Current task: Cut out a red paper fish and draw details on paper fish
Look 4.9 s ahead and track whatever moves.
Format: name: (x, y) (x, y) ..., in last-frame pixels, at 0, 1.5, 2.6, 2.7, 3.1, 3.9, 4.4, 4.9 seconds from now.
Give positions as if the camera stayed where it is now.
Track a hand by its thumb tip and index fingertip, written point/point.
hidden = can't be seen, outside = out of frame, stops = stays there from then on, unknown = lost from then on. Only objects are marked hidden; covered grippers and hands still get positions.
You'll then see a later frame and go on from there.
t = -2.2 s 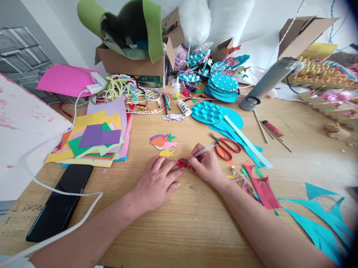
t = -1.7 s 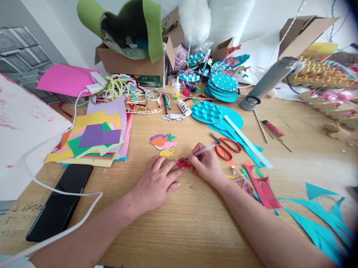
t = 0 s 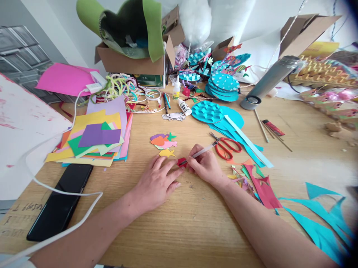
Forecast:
left hand: (179, 182)/(187, 169) (187, 194)/(189, 172) stops

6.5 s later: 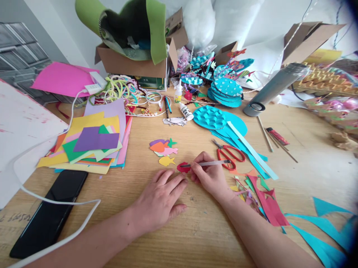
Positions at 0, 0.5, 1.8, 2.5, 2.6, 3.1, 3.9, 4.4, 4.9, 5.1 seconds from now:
white pen with black tip: (205, 164) (205, 164) (204, 164) (213, 163) (216, 164) (209, 164) (218, 161) (219, 162) (200, 171) (199, 170)
red paper fish: (183, 167) (183, 167) (183, 167) (183, 167) (183, 167) (183, 167) (186, 167) (190, 142) stops
left hand: (188, 208)/(188, 183) (188, 208)/(189, 184) (187, 208)/(188, 184) (187, 207)/(188, 183) (186, 207)/(189, 184) (187, 205)/(188, 183) (192, 192)/(194, 174) (191, 157)/(192, 146) (147, 160)/(159, 152) (146, 157)/(158, 152)
right hand: (189, 162)/(196, 166) (188, 162)/(195, 167) (189, 163)/(195, 167) (202, 157)/(204, 162) (205, 156)/(204, 158) (197, 156)/(198, 155) (209, 152)/(207, 151) (210, 152)/(209, 151) (193, 165)/(187, 164) (192, 164)/(186, 163)

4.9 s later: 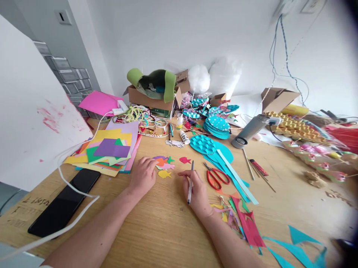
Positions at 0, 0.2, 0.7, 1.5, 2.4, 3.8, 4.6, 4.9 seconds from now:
white pen with black tip: (191, 183) (190, 183) (178, 187) (197, 179) (208, 176) (199, 173) stops
yellow paper fish: (164, 174) (164, 174) (164, 173) (179, 178) (182, 179) stops
left hand: (150, 169)/(160, 164) (150, 167)/(160, 164) (151, 168)/(160, 170) (176, 193)/(179, 186) (184, 198)/(183, 187) stops
right hand: (186, 177)/(181, 176) (185, 177)/(181, 176) (172, 185)/(166, 177) (191, 172)/(189, 171) (200, 169)/(192, 168) (187, 171)/(191, 176) stops

